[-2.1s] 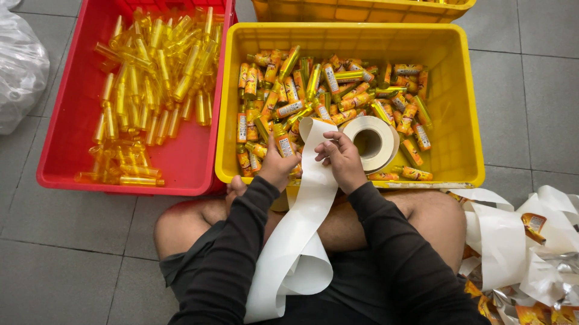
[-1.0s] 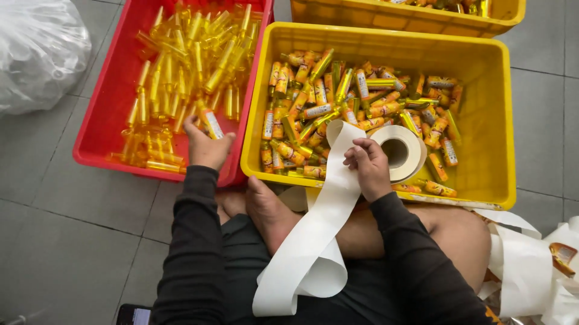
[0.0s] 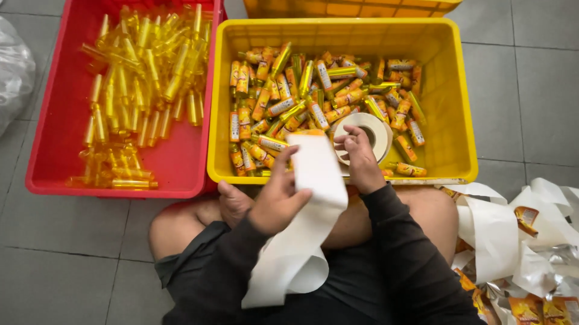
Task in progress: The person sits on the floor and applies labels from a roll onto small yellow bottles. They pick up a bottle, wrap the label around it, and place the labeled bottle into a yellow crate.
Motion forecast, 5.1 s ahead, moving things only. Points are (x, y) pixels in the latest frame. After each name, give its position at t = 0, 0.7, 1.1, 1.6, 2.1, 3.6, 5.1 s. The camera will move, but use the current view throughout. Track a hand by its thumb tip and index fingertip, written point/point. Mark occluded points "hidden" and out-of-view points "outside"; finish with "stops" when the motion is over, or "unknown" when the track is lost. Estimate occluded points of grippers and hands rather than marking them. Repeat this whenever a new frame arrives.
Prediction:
roll of labels: (364, 139) (350, 143) stops
white label backing strip: (308, 212) (272, 197) (261, 207) (268, 207) (277, 205) (304, 227) (289, 239)
orange sticker label: hidden hidden hidden hidden hidden (302, 167) (198, 158)
left hand: (309, 196)/(297, 148) (234, 191)/(233, 171) (245, 153)/(249, 136) (251, 152)/(256, 138) (245, 155)/(242, 125) (290, 185)/(283, 175) (210, 192)/(182, 157)
right hand: (348, 139)/(345, 127) (292, 155)/(300, 151) (297, 157)/(302, 154) (302, 156)/(307, 158) (303, 157)/(307, 154) (306, 171)/(310, 157) (201, 187)/(197, 164)

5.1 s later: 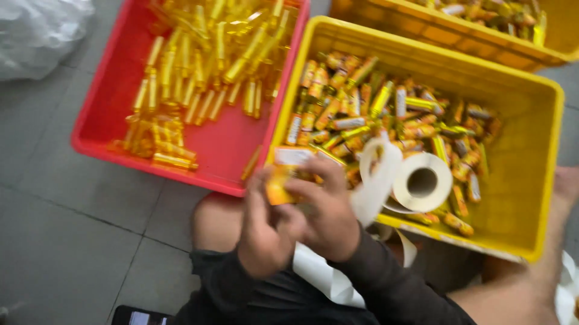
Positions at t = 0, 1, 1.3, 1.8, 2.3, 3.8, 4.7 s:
orange sticker label: (286, 175) (301, 118) (351, 151) (362, 163) (352, 165) (348, 167) (344, 167)
small yellow bottle: hidden (242, 81) (299, 112) (334, 139) (337, 139) (336, 149) (339, 150)
left hand: (292, 217)/(268, 170) (252, 101)/(236, 83) (302, 141)/(301, 109) (325, 152)/(329, 134) (329, 151)/(333, 134) (319, 164)/(330, 144) (320, 150)/(336, 148)
right hand: (282, 208)/(286, 184) (304, 123)/(305, 116) (355, 157)/(360, 143) (365, 164)/(368, 159) (352, 167)/(358, 162) (346, 167)/(352, 163) (360, 160)/(354, 170)

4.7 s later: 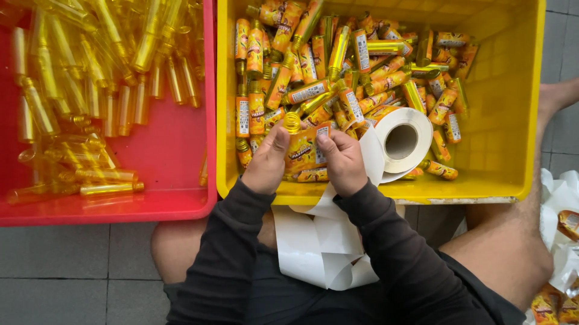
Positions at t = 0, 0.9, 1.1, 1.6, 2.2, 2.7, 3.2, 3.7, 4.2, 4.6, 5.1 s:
roll of labels: (402, 141) (402, 141) (402, 141) (402, 141) (402, 141) (402, 141) (401, 142) (409, 136) (437, 165) (420, 156) (420, 156)
white label backing strip: (317, 246) (317, 246) (317, 246) (317, 246) (317, 246) (317, 246) (347, 190) (392, 284) (346, 324) (301, 267) (377, 320)
orange sticker label: (308, 148) (313, 148) (314, 145) (310, 142) (299, 143) (340, 140) hidden hidden hidden hidden hidden
small yellow bottle: (294, 142) (309, 145) (310, 142) (304, 139) (295, 140) (329, 129) (342, 153) (354, 175) stops
left hand: (272, 135)/(294, 125) (312, 157)/(311, 129) (310, 151)/(310, 126) (310, 147)/(304, 125) (289, 129)/(282, 128) (296, 130)/(286, 118) (364, 174)/(339, 130) outside/(428, 308) outside outside outside
right hand: (325, 135)/(319, 149) (324, 130)/(321, 141) (324, 132)/(321, 140) (311, 144)/(315, 132) (314, 142)/(313, 134) (343, 191)/(353, 156) (393, 192)/(403, 172) (388, 176)/(395, 160) (407, 262)/(440, 205) (423, 262)/(424, 264) outside

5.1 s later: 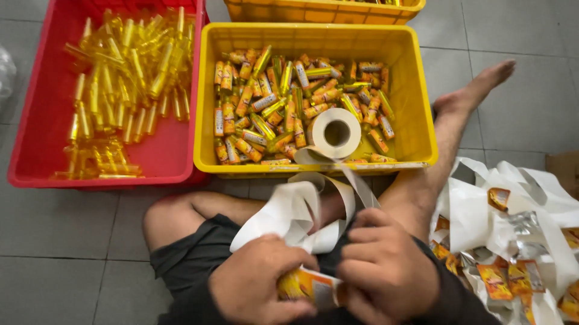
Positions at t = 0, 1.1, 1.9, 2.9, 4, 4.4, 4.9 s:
white label backing strip: (289, 221) (274, 210) (273, 224) (268, 228) stops
orange sticker label: (306, 287) (269, 165) (264, 179) (220, 174) (144, 147) (198, 138) (312, 141)
small yellow bottle: hidden hidden hidden hidden hidden (116, 121) (252, 144)
left hand: (303, 308)/(311, 276) (273, 175)/(270, 165) (264, 200)/(275, 192) (220, 196)/(184, 153) (143, 140)/(137, 138) (138, 134)/(131, 133) (262, 154)/(248, 133)
right hand: (342, 283)/(355, 286) (300, 166)/(303, 141) (279, 192)/(276, 184) (231, 212)/(239, 172) (156, 151)/(155, 151) (206, 143)/(210, 149) (309, 149)/(314, 143)

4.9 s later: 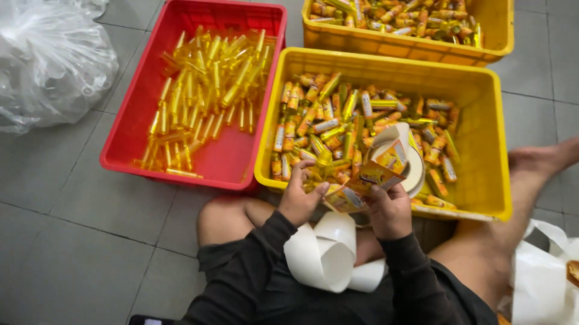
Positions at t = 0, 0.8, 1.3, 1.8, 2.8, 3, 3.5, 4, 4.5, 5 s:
orange sticker label: (375, 179) (385, 181) (383, 189) (379, 192) (382, 192) (385, 190) (390, 190) (366, 172) (353, 169) (350, 171)
small yellow bottle: (317, 173) (339, 165) (337, 171) (332, 177) (330, 174) (325, 172) (318, 166) (309, 158) stops
left hand: (325, 185)/(314, 162) (341, 177)/(333, 161) (337, 182)/(331, 165) (334, 185)/(327, 170) (332, 183)/(325, 169) (331, 181)/(324, 168) (322, 171)/(317, 161) (313, 164)/(318, 158) (321, 170)/(318, 159) (319, 169)/(318, 159)
right hand: (373, 186)/(377, 181) (386, 186)/(392, 188) (382, 195)/(386, 192) (381, 199)/(385, 198) (383, 198)/(386, 198) (391, 196)/(391, 195) (393, 196)/(395, 197) (366, 183)/(370, 178) (354, 173)/(357, 170) (352, 176)/(355, 171)

